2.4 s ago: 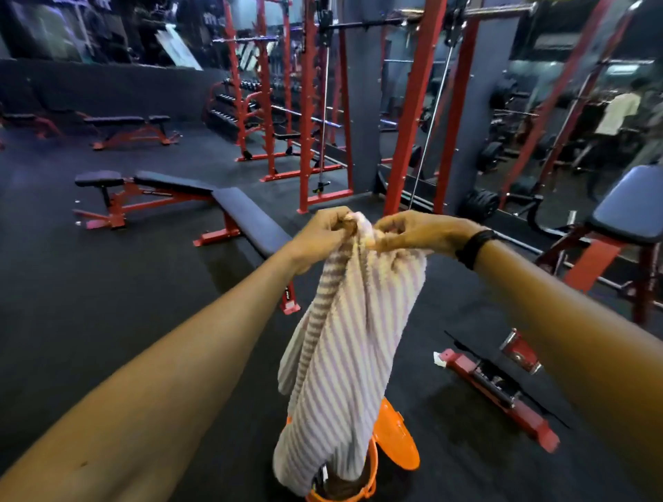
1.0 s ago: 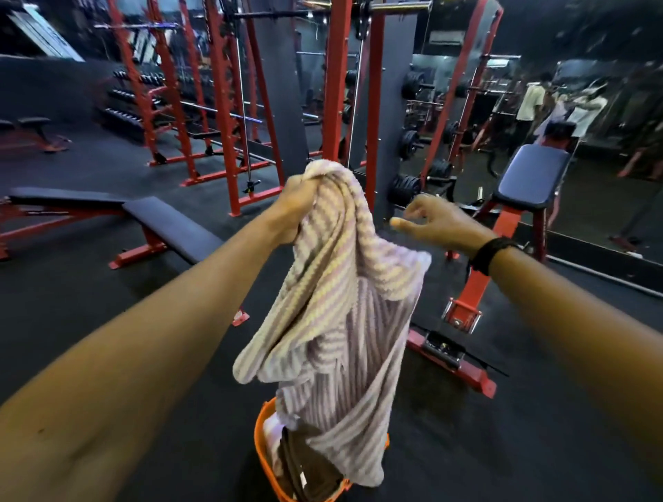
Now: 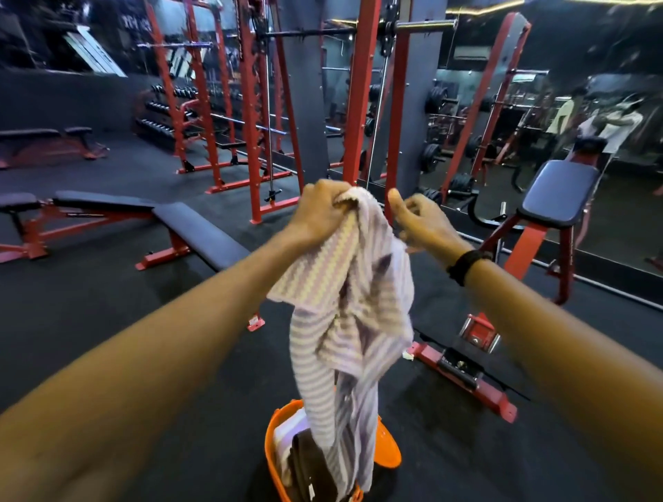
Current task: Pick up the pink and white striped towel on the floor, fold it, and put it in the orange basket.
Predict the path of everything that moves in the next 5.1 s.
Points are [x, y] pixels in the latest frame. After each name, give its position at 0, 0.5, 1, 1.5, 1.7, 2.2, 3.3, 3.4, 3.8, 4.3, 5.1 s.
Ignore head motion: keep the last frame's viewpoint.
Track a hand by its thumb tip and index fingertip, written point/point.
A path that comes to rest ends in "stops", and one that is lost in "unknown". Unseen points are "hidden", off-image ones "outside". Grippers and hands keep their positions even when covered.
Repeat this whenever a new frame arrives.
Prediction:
pink and white striped towel: [347, 321] [345, 341] [327, 349] [356, 331] [366, 322] [409, 319] [390, 332] [394, 322] [387, 337] [367, 342] [368, 353]
left hand: [347, 200]/[348, 211] [376, 223]/[368, 222] [385, 191]/[378, 206] [374, 281]/[362, 268] [353, 312]/[333, 312] [411, 278]/[411, 267] [398, 292]/[385, 282] [374, 312]/[359, 302] [341, 262]/[325, 274] [355, 218]/[363, 217] [370, 212]/[388, 210]
right hand: [384, 198]/[396, 223] [399, 196]/[408, 198] [359, 208]/[383, 204] [407, 172]/[415, 180] [443, 142]/[448, 151] [466, 136]/[468, 142] [459, 175]/[467, 182] [488, 158]/[499, 167] [532, 166]/[534, 177] [420, 219]/[425, 223] [400, 236]/[409, 233]

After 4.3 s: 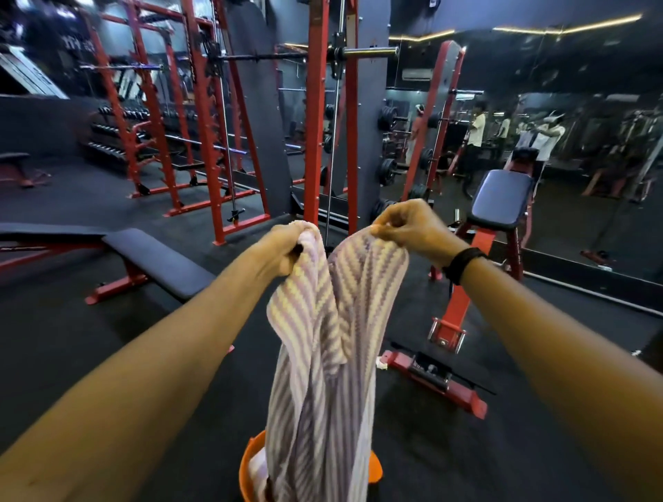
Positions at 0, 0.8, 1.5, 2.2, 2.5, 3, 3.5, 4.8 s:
pink and white striped towel: [326, 357] [327, 368] [349, 352] [338, 289] [336, 293] [336, 330] [347, 307] [321, 358]
left hand: [308, 236]/[314, 235] [321, 230]/[337, 227] [246, 233]/[255, 237] [228, 137]/[228, 133] [246, 143]/[244, 140] [241, 216]/[260, 222] [274, 264]/[286, 258] [282, 308]/[291, 298]
right hand: [367, 233]/[372, 236] [351, 250]/[359, 246] [415, 244]/[415, 247] [447, 161]/[439, 156] [453, 168]/[438, 160] [450, 219]/[447, 211] [474, 189]/[447, 191] [401, 311]/[379, 300]

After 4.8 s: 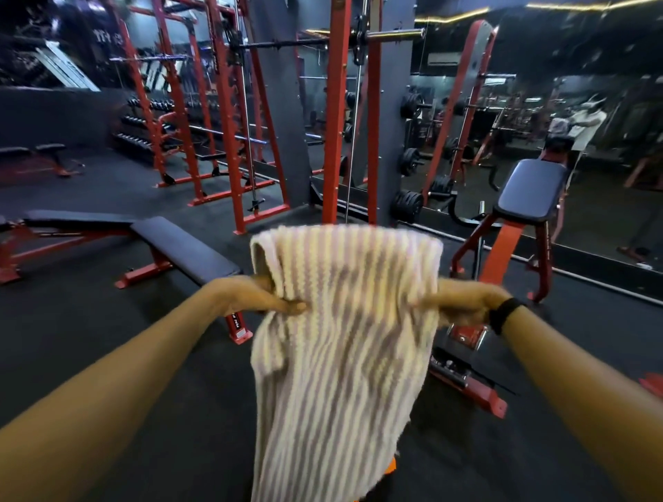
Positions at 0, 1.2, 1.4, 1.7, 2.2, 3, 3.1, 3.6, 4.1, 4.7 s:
pink and white striped towel: [337, 352] [337, 348] [329, 359] [325, 352] [333, 316] [338, 345] [338, 350] [339, 349] [333, 354] [354, 354]
left hand: [298, 300]/[308, 289] [281, 263]/[282, 259] [278, 253]/[281, 249] [267, 238]/[261, 234] [268, 235]/[242, 211] [265, 254]/[263, 236] [266, 238]/[267, 232] [248, 266]/[242, 263] [310, 260]/[306, 271] [335, 285]/[314, 263]
right hand: [421, 307]/[398, 295] [422, 248]/[409, 251] [412, 270]/[405, 265] [405, 257]/[406, 252] [419, 225]/[423, 229] [440, 242]/[450, 250] [440, 241]/[449, 252] [431, 261]/[427, 242] [361, 262]/[383, 274] [374, 255]/[381, 238]

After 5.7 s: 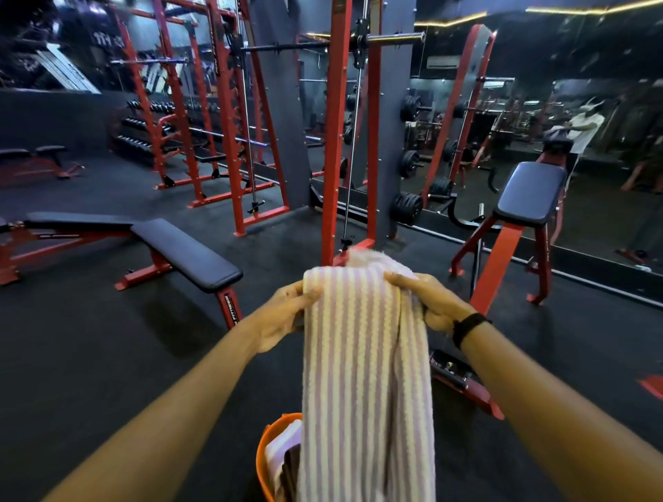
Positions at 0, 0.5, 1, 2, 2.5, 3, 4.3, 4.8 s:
pink and white striped towel: [365, 378] [343, 348] [347, 314] [367, 314] [369, 338] [362, 340] [311, 357] [295, 410]
left hand: [326, 297]/[331, 294] [330, 320]/[316, 263] [327, 267]/[322, 236] [320, 327]/[316, 370] [290, 294]/[329, 318] [324, 314]/[322, 311] [296, 333]/[285, 316] [289, 398]/[270, 386]
right hand: [384, 283]/[382, 277] [373, 315]/[383, 270] [409, 249]/[395, 232] [404, 278]/[398, 278] [391, 298]/[390, 286] [430, 294]/[385, 313] [333, 345]/[336, 343] [308, 398]/[311, 396]

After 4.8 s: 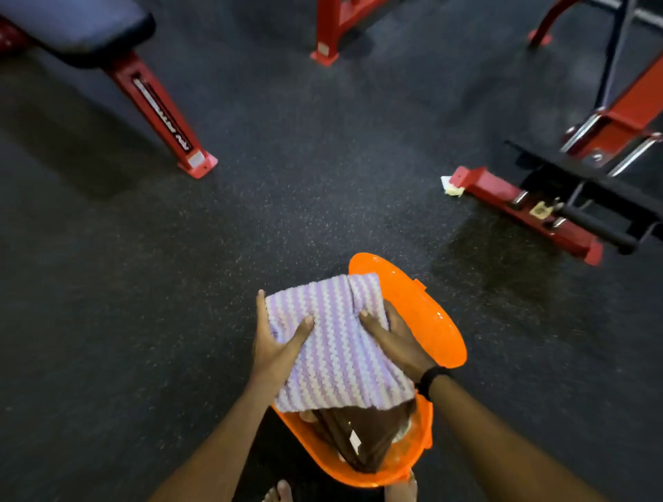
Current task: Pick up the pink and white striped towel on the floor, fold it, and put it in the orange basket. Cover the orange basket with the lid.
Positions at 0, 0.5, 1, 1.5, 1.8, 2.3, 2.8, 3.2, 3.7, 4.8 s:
pink and white striped towel: [334, 344] [313, 350] [316, 344] [316, 346] [319, 343] [324, 340] stops
orange basket lid: [414, 311] [414, 311] [414, 311] [414, 311] [414, 311] [414, 311] [414, 311] [414, 311] [414, 311] [402, 304]
left hand: [316, 318]/[263, 286] [325, 371]/[297, 332] [336, 369]/[308, 327] [337, 368]/[305, 324] [340, 367]/[306, 319] [354, 360]/[312, 283] [355, 296]/[334, 255] [355, 266]/[344, 249] [360, 260]/[351, 255] [367, 230]/[360, 259]
right hand: [360, 312]/[360, 298] [329, 373]/[323, 326] [328, 361]/[322, 316] [329, 366]/[324, 324] [332, 358]/[328, 316] [421, 331]/[435, 272] [632, 371]/[653, 312] [611, 437]/[646, 408] [440, 392]/[477, 394] [396, 364]/[413, 377]

